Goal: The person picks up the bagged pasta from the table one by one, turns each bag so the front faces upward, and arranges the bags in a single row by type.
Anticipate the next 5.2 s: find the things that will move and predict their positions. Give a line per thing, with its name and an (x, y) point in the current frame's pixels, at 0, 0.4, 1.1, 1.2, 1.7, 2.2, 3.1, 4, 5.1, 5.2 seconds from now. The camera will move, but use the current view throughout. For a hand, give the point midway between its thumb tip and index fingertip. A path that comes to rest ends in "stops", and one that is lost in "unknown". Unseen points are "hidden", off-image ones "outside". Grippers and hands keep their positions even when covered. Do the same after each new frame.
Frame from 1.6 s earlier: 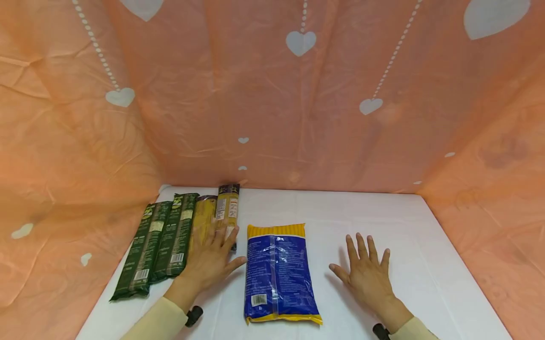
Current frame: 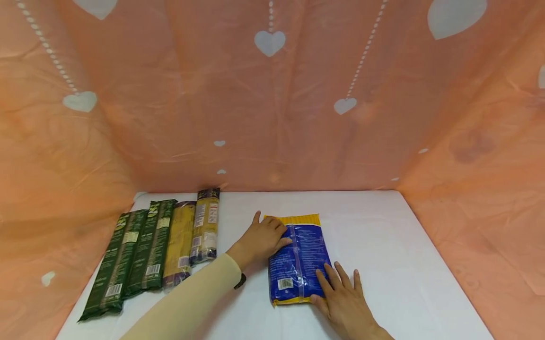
blue and yellow orecchiette bag: (297, 259) (300, 260) (299, 260) (299, 260) (302, 257) (300, 243) (308, 222) (307, 236) (284, 234) (283, 235)
left hand: (286, 234) (307, 221) (311, 221) (311, 221) (312, 216) (310, 202) (295, 184) (297, 198) (263, 198) (261, 197)
right hand: (312, 285) (329, 293) (330, 298) (330, 298) (330, 297) (329, 284) (326, 270) (281, 287) (304, 264) (304, 266)

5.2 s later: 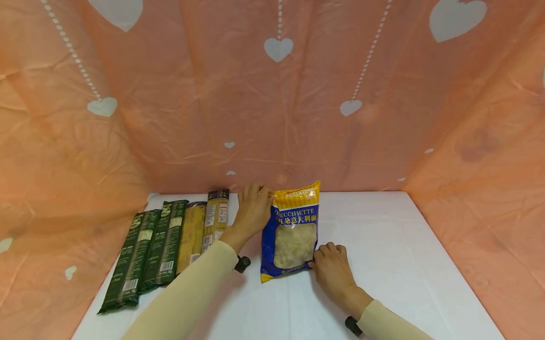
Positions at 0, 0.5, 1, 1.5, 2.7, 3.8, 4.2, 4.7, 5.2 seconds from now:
blue and yellow orecchiette bag: (291, 232) (307, 242) (307, 240) (305, 238) (347, 229) (382, 227) stops
clear spaghetti pack with dark ends: (215, 223) (215, 223) (215, 223) (215, 223) (215, 223) (215, 223) (215, 223) (215, 223) (235, 232)
left hand: (270, 196) (286, 203) (284, 213) (292, 255) (335, 245) (325, 244) (289, 230) (205, 219) (230, 227)
right hand: (312, 263) (333, 270) (330, 260) (309, 251) (343, 233) (378, 229) unknown

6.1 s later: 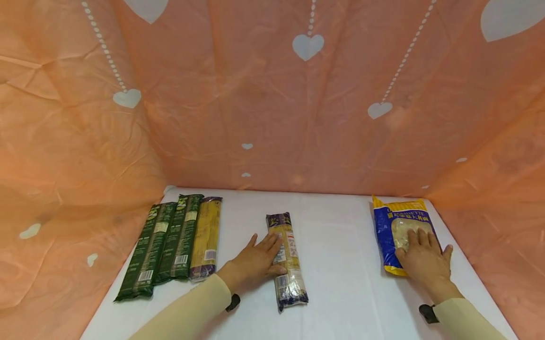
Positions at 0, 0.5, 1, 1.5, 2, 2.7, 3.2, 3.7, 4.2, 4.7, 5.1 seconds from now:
clear spaghetti pack with dark ends: (286, 261) (286, 261) (285, 261) (288, 258) (293, 246) (297, 241) (305, 231) (303, 231) (304, 232) (298, 235) (296, 235)
left hand: (281, 255) (281, 232) (285, 218) (288, 213) (292, 200) (295, 195) (300, 190) (298, 190) (300, 190) (291, 192) (290, 191)
right hand: (402, 240) (338, 258) (294, 299) (294, 300) (299, 294) (304, 286) (313, 272) (311, 273) (305, 277) (308, 278) (301, 278)

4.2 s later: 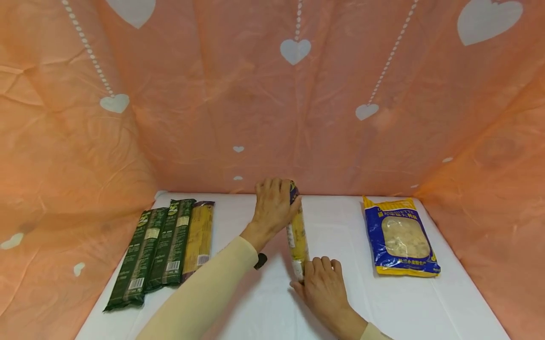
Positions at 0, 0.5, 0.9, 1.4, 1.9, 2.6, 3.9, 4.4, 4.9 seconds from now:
clear spaghetti pack with dark ends: (296, 233) (291, 236) (288, 236) (297, 243) (313, 251) (312, 253) (348, 238) stops
left hand: (292, 191) (283, 194) (282, 192) (285, 200) (307, 207) (308, 241) (336, 241) (242, 224) (199, 236)
right hand: (299, 279) (302, 279) (295, 279) (305, 287) (322, 293) (314, 274) (346, 256) stops

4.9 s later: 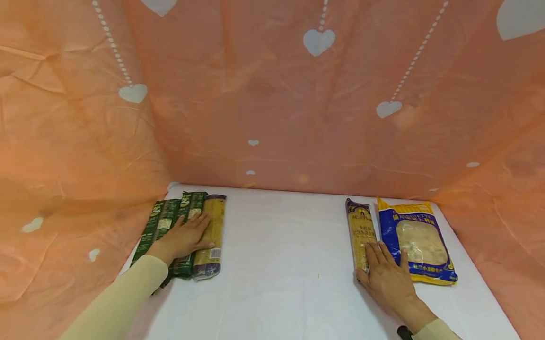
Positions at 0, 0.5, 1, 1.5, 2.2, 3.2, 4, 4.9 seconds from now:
yellow and purple La Sicilia spaghetti pack: (210, 236) (223, 238) (266, 253) (284, 263) (284, 263) (286, 252) (299, 236) (297, 244)
left hand: (210, 229) (225, 233) (270, 247) (286, 255) (280, 221) (283, 202) (290, 190) (290, 198)
right hand: (359, 257) (358, 257) (359, 258) (359, 257) (297, 301) (292, 298) (301, 280) (300, 288)

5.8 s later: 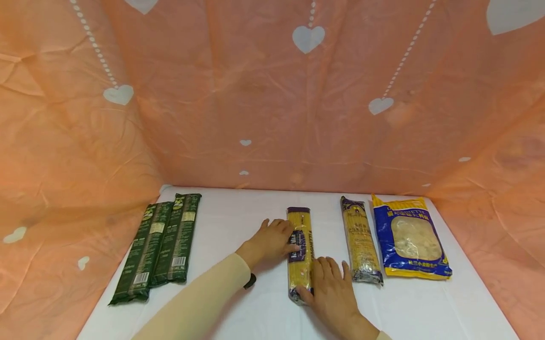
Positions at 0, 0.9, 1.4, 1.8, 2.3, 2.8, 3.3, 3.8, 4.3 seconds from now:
yellow and purple La Sicilia spaghetti pack: (300, 254) (323, 240) stops
dark green spaghetti pack: (177, 238) (177, 238) (177, 238) (177, 238) (178, 238) (224, 241) (265, 263) stops
left hand: (293, 237) (318, 240) (304, 238) (227, 224) (174, 235) (220, 236) (261, 257) (257, 225) (262, 216)
right hand: (304, 278) (321, 260) (323, 259) (323, 259) (323, 259) (323, 259) (324, 259) (293, 292) (279, 305)

